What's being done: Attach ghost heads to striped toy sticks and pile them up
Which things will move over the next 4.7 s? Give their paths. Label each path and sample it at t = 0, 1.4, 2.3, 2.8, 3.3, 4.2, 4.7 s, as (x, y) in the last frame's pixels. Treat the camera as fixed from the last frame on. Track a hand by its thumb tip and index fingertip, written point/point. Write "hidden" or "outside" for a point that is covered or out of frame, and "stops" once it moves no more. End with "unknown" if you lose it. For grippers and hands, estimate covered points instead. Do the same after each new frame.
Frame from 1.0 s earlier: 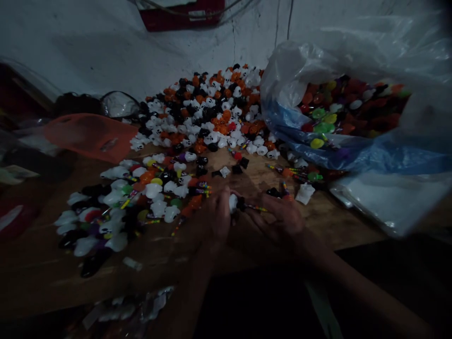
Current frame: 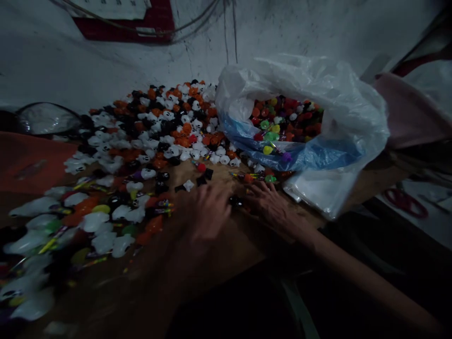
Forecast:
black toy head: (237, 202) (215, 209) (90, 195) hidden hidden hidden hidden
striped stick with red cap: (201, 168) (201, 168) (201, 168) (201, 168) (208, 160) (229, 180) (229, 192)
striped stick with orange cap: (248, 177) (248, 177) (248, 177) (248, 177) (246, 182) (241, 191) (240, 195)
right hand: (252, 205)/(243, 196) (237, 222)/(229, 220) (214, 229)/(219, 240) (254, 183)/(252, 187) (236, 174)/(237, 177) (233, 198)/(234, 207) (239, 201)/(237, 207)

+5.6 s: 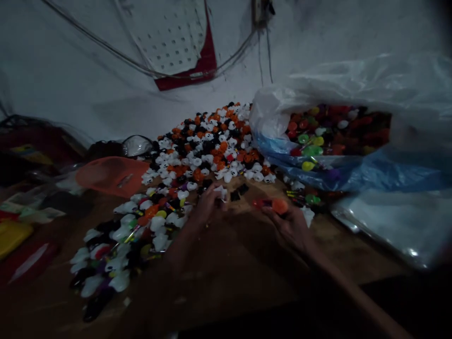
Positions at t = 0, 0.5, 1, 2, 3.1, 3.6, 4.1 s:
striped stick with red cap: (259, 203) (259, 213) (260, 227) hidden hidden hidden hidden
striped stick with orange cap: (280, 205) (277, 224) (273, 243) hidden (260, 220) (263, 229) hidden
white ghost head: (222, 194) (248, 211) hidden hidden hidden hidden hidden
white ghost head: hidden hidden hidden hidden (250, 217) (260, 224) (160, 204)
left hand: (223, 192)/(225, 188) (246, 196)/(253, 213) unknown
right hand: (264, 210)/(263, 207) (270, 221)/(261, 211) (269, 239)/(261, 231) unknown

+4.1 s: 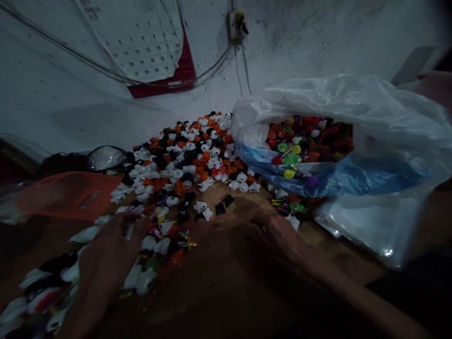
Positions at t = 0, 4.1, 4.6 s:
striped stick with green cap: (297, 207) (253, 216) hidden
left hand: (150, 219)/(146, 218) (239, 196)/(242, 189) (212, 208)/(221, 216)
right hand: (254, 224)/(255, 231) (265, 207)/(265, 208) (251, 222)/(252, 222)

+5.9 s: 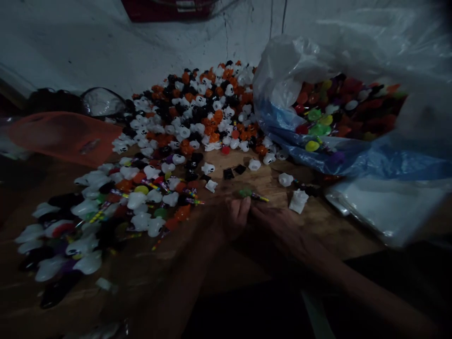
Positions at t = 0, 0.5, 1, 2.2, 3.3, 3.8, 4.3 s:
striped stick with green cap: (247, 193) (247, 193) (255, 186) (267, 186) hidden hidden (355, 174)
white ghost head: (211, 186) (211, 186) (211, 186) (230, 187) hidden hidden hidden
left hand: (249, 199)/(247, 218) (136, 170)/(125, 163) (212, 165)/(216, 160) (237, 189)/(238, 185) unknown
right hand: (253, 220)/(243, 217) (254, 198)/(254, 191) (259, 193)/(257, 193) (263, 192)/(257, 199) unknown

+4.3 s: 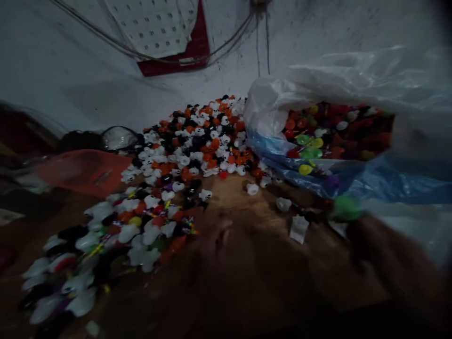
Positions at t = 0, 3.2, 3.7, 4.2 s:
white ghost head: (283, 203) hidden (243, 219) (258, 230)
striped stick with dark cap: (316, 216) (337, 213) (270, 226) (265, 236)
left hand: (231, 234)/(228, 224) (291, 203)/(291, 198) (243, 205)/(251, 212) (251, 215)/(266, 229)
right hand: (325, 231)/(314, 231) (339, 209)/(345, 209) (274, 235)/(273, 223) (268, 250)/(262, 241)

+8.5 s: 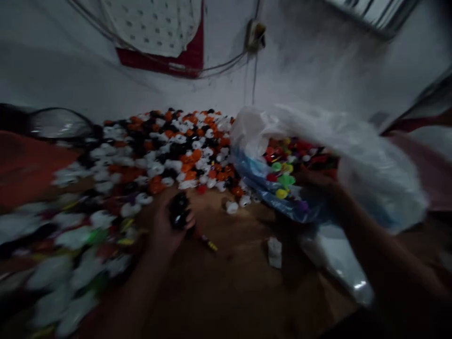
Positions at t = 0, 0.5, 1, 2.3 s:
handful of capped striped sticks: hidden hidden (267, 169) (225, 215)

